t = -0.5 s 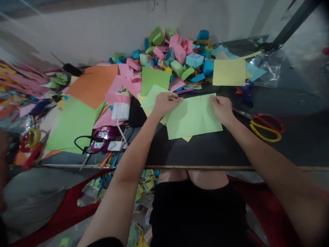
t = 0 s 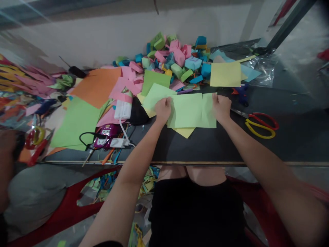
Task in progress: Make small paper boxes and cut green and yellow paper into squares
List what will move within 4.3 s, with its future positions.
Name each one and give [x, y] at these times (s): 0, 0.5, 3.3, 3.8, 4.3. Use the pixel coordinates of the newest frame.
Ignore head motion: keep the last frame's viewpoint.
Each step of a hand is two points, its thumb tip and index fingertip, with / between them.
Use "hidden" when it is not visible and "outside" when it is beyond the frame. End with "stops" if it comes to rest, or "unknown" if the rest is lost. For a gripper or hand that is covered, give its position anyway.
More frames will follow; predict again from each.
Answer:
left hand: [170, 95]/[167, 105] [168, 92]/[165, 104] [181, 100]/[174, 103] [179, 98]/[168, 102] unknown
right hand: [212, 90]/[218, 103] [209, 91]/[219, 104] [198, 99]/[198, 106] [198, 101]/[198, 100] [259, 128]/[260, 119]

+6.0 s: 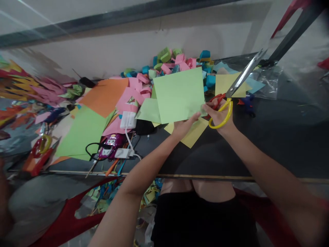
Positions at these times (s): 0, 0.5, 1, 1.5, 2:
light green paper sheet: [179, 95] [175, 90] [145, 85] [151, 91] [151, 92]
scissors with red and yellow handles: [229, 95] [222, 100] [195, 119] stops
left hand: [199, 111]/[196, 113] [194, 107]/[194, 112] [172, 96]/[176, 98] [174, 100]/[177, 112] [175, 99]/[177, 114]
right hand: [200, 104]/[212, 104] [198, 108]/[211, 108] [187, 121]/[199, 125] [184, 121]/[199, 130] [184, 121]/[199, 129]

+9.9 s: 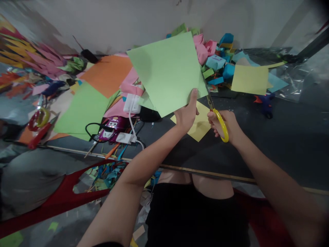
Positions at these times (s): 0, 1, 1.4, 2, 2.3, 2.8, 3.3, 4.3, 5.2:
light green paper sheet: [169, 72] [171, 72] [179, 72] [205, 73] [200, 75] [205, 76] [212, 77] [198, 75] [185, 80]
scissors with red and yellow handles: [214, 109] [216, 106] [222, 105] [233, 101] [240, 97] [248, 98] [245, 98] [237, 98] [232, 108]
left hand: [194, 93]/[196, 108] [196, 89]/[196, 110] [199, 89]/[200, 104] [212, 96]/[205, 109] [211, 100]/[200, 114] [212, 103]/[197, 118] [215, 103]/[200, 115] [205, 101]/[193, 113] [189, 93]/[189, 110]
right hand: [199, 111]/[212, 125] [202, 104]/[214, 121] unknown

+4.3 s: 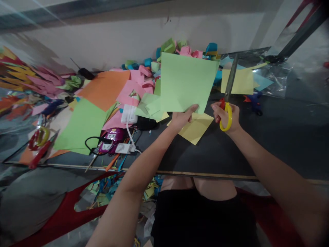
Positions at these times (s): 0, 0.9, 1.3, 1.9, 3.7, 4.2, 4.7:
light green paper sheet: [187, 82] [177, 88] [191, 86] [203, 104] [179, 83] [173, 82] [174, 84]
scissors with red and yellow handles: [226, 100] [223, 109] [268, 132] hidden [255, 127] [221, 108] [217, 121]
left hand: [197, 105]/[187, 118] [182, 100]/[184, 115] [192, 100]/[191, 101] [194, 105]/[187, 113] [167, 87]/[168, 96] [161, 86]/[161, 93] [166, 87]/[166, 100]
right hand: [210, 104]/[212, 107] [211, 116]/[225, 120] [271, 139]/[277, 136] [216, 99]/[221, 107] [244, 129]/[251, 131] [241, 97]/[216, 119] [240, 110]/[210, 139]

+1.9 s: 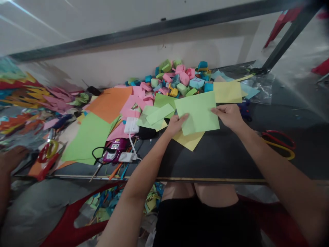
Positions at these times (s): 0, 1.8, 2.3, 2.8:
light green paper sheet: [197, 113] [175, 96] [170, 95] [171, 97]
scissors with red and yellow handles: hidden [246, 132] [211, 117] [208, 128]
left hand: [190, 115]/[183, 122] [165, 100]/[166, 108] [160, 99]/[160, 105] [164, 100]/[164, 111]
right hand: [208, 109]/[214, 115] [236, 134]/[244, 136] [227, 107]/[209, 126] [225, 118]/[204, 145]

